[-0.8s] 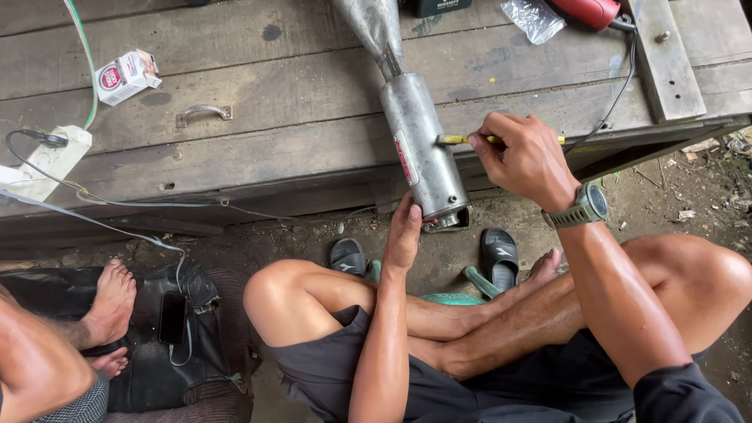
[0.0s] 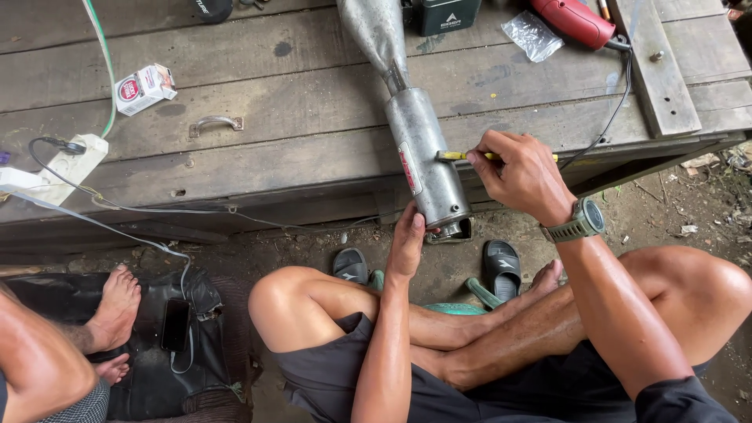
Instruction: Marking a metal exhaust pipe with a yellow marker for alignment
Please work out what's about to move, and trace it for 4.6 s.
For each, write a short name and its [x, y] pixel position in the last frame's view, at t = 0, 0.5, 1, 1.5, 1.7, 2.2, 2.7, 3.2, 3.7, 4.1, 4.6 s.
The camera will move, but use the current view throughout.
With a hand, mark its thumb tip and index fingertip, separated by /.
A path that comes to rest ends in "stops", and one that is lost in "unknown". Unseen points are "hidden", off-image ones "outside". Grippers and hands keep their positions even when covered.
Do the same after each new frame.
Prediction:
yellow marker: [493, 156] [502, 162] [508, 163] [506, 169] [505, 172] [506, 175] [501, 158] [492, 153] [500, 151] [496, 151] [503, 149]
left hand: [421, 215]/[433, 196] [427, 211]/[442, 193] [434, 208]/[447, 191] [431, 209]/[441, 190] [431, 209]/[439, 190] [426, 219]/[435, 197] [429, 218]/[434, 194] [428, 209]/[435, 184] [426, 210]/[434, 186] [433, 227]/[407, 174] [436, 226]/[406, 175]
right hand: [474, 156]/[483, 160] [484, 152]/[490, 162] [486, 158]/[499, 162] [481, 162]/[493, 167] [481, 165]/[494, 170] [486, 170]/[490, 165] [485, 157]/[487, 157] [472, 159]/[477, 156] [479, 150]/[485, 153] [475, 151]/[484, 152] [481, 147]/[488, 151]

